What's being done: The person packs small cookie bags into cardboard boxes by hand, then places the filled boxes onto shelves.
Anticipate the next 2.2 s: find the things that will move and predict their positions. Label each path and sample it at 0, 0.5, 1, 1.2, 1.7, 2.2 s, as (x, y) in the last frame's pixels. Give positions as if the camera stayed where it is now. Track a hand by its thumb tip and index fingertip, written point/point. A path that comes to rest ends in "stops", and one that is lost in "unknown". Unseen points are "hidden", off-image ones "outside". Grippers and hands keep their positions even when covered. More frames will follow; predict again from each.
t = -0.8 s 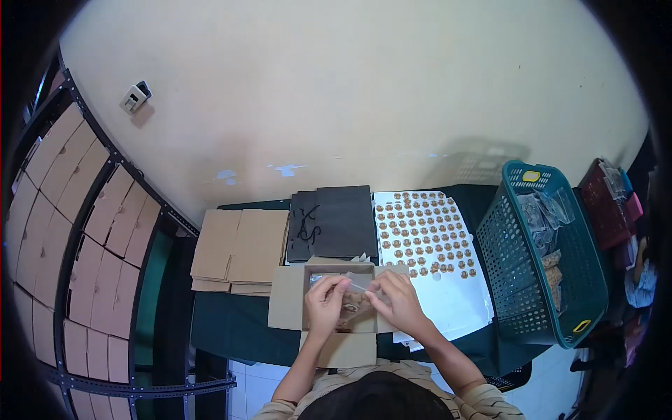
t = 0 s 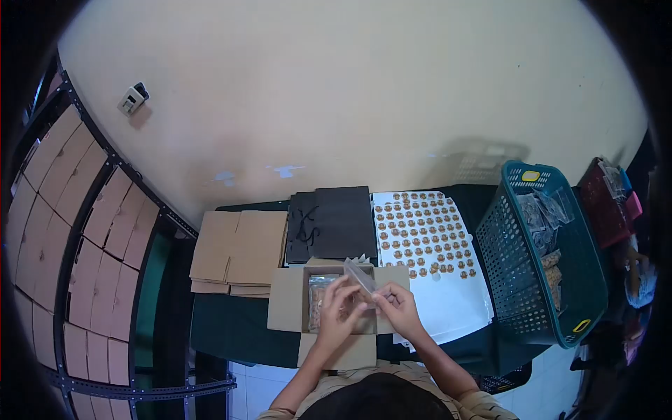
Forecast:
clear plastic bag of cookies: (360, 288) (359, 304) (349, 306) (344, 307) (341, 309) (358, 290)
left hand: (361, 302)/(352, 283) (353, 295)/(356, 292) (341, 289)/(342, 289) (330, 281)/(334, 284) (333, 268)/(343, 271) (355, 304)/(356, 304)
right hand: (374, 298)/(375, 299) (372, 303)/(381, 284) (364, 306)/(373, 304) (366, 309)/(373, 309) (356, 323)/(351, 304) (362, 314)/(375, 288)

